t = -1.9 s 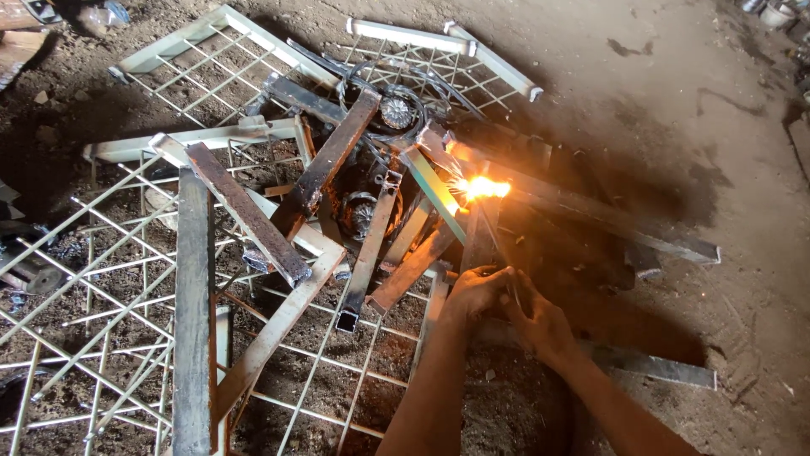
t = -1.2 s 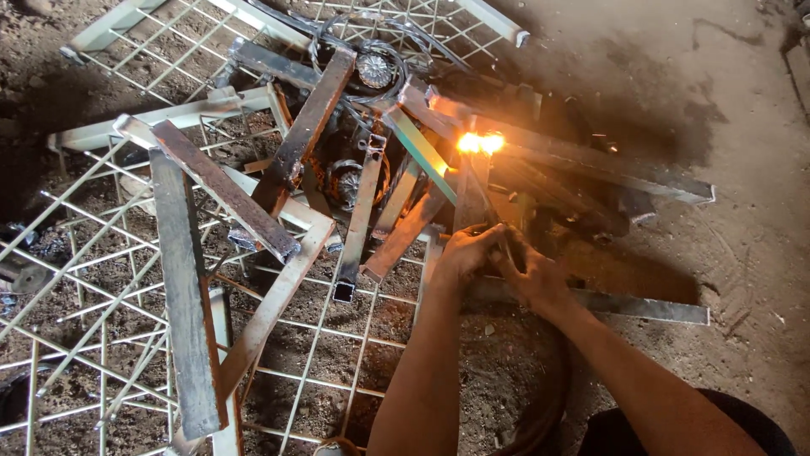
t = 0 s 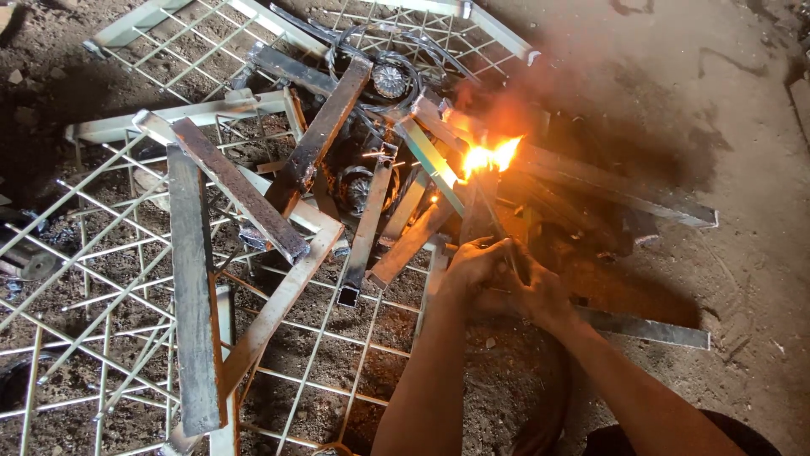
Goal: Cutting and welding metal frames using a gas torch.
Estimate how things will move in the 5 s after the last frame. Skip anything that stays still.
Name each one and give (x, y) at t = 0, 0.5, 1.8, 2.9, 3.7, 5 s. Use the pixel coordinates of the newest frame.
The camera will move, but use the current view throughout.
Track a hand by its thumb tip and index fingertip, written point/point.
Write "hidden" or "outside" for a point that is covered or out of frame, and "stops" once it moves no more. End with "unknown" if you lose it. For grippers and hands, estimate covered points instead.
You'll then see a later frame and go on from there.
left hand: (508, 240)/(510, 243) (510, 238)/(501, 240) (510, 240)/(503, 241) (507, 245)/(504, 245) (509, 239)/(504, 237) (542, 260)/(510, 241)
right hand: (501, 268)/(514, 239) (501, 264)/(513, 239) (501, 265)/(510, 247) (497, 267)/(506, 244) (493, 269)/(500, 241) (495, 254)/(467, 265)

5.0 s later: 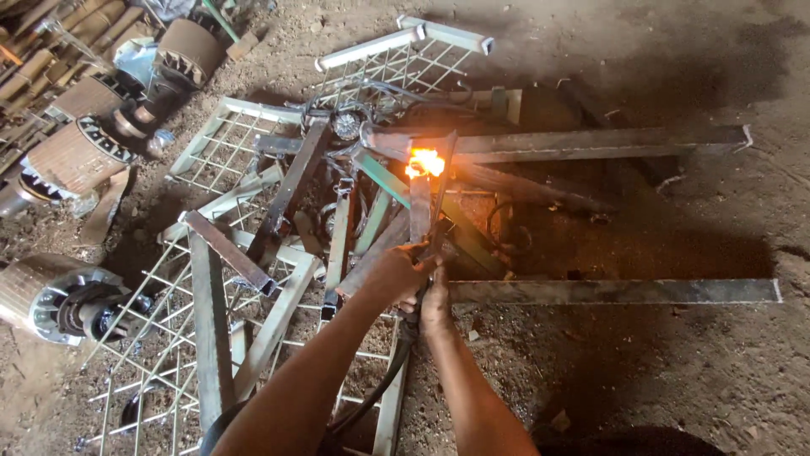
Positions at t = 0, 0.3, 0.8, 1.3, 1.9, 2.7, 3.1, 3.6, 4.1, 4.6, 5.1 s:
right hand: (443, 258)/(415, 274) (445, 262)/(414, 272) (442, 262)/(412, 276) (442, 267)/(412, 286) (442, 264)/(408, 279) (439, 268)/(406, 277) (440, 265)/(408, 276) (437, 265)/(406, 277) (435, 272)/(401, 284) (436, 267)/(401, 281) (431, 266)/(401, 277)

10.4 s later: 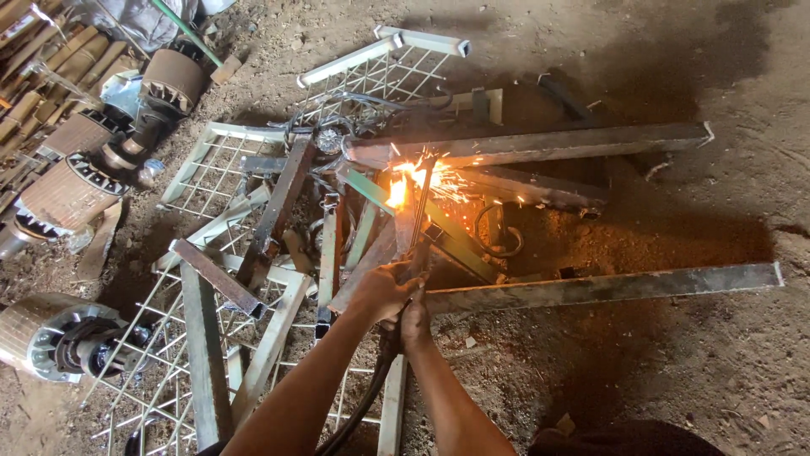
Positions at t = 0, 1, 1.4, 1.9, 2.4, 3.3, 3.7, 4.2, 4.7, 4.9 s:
right hand: (424, 278)/(393, 291) (426, 276)/(392, 295) (424, 277)/(394, 290) (426, 276)/(394, 294) (426, 276)/(395, 288) (430, 278)/(399, 296) (430, 276)/(399, 292) (435, 273)/(400, 293) (439, 274)/(409, 286) (444, 272)/(411, 278)

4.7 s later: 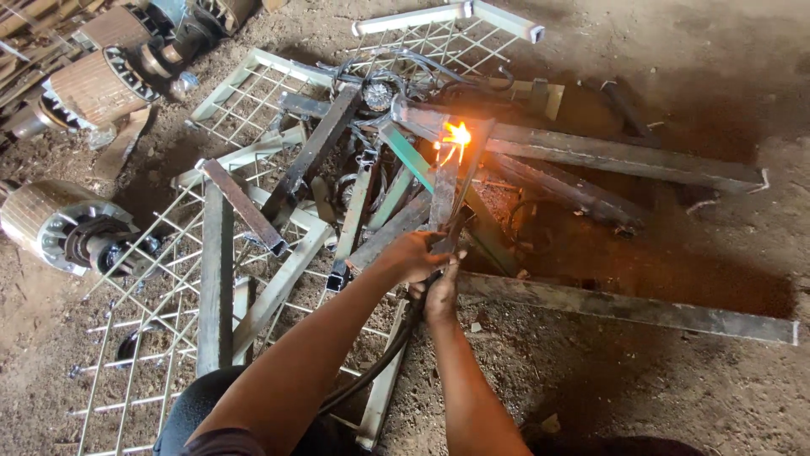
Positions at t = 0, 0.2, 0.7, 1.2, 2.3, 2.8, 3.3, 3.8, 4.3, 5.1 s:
gas cutting torch with hose: (452, 232) (454, 231) (475, 225) (477, 235) (439, 240) (423, 216) (450, 199) (440, 174) (462, 159) (482, 150)
left hand: (454, 259)/(442, 234) (449, 261)/(447, 241) (448, 245)/(446, 254) (451, 259)/(448, 257) (426, 268)/(430, 253) (410, 245)/(412, 243) (425, 230)/(437, 219) (439, 187)/(443, 190) (445, 177)/(456, 172) (424, 131)/(438, 124)
right hand: (461, 257)/(426, 260) (467, 255)/(430, 253) (487, 248)/(450, 260) (491, 243)/(463, 250) (455, 250)/(434, 259) (411, 245)/(409, 235) (438, 233)/(460, 202) (416, 214)/(449, 174) (438, 198)/(462, 161) (461, 181)/(491, 146)

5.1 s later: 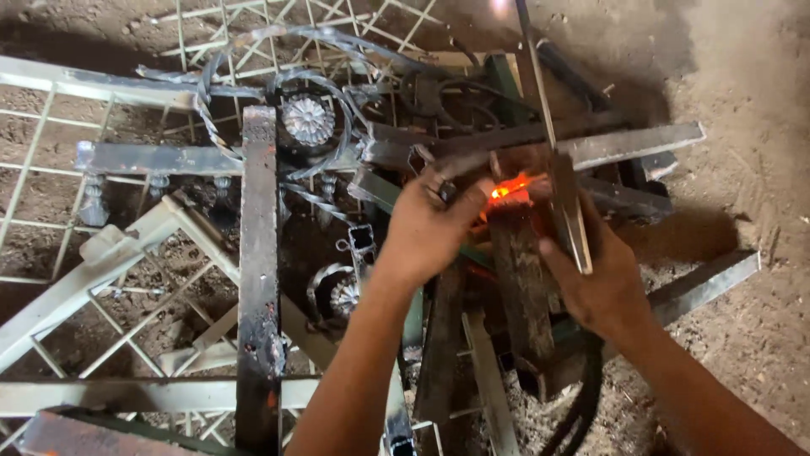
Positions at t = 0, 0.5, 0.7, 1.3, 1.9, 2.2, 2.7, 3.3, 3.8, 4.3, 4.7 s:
gas cutting torch with hose: (563, 190) (553, 281) (548, 309) (539, 315) (541, 305) (535, 309) (538, 316) (532, 308) (535, 312) (531, 307) (532, 301)
left hand: (487, 187)/(484, 161) (565, 317)/(559, 305) (565, 325)/(553, 309) (555, 322)/(532, 322) (548, 313)/(529, 318) (543, 317)/(514, 324) (544, 317)/(525, 320) (541, 315)/(514, 328) (542, 318)/(517, 328) (540, 315)/(524, 308) (547, 315)/(525, 310)
right hand: (544, 244)/(575, 181) (563, 353)/(572, 282) (547, 375)/(561, 297) (559, 369)/(553, 307) (562, 358)/(558, 304) (553, 363)/(553, 307) (560, 367)/(554, 306) (558, 365)/(552, 307) (558, 364)/(554, 310) (556, 361)/(553, 307) (550, 353)/(548, 302)

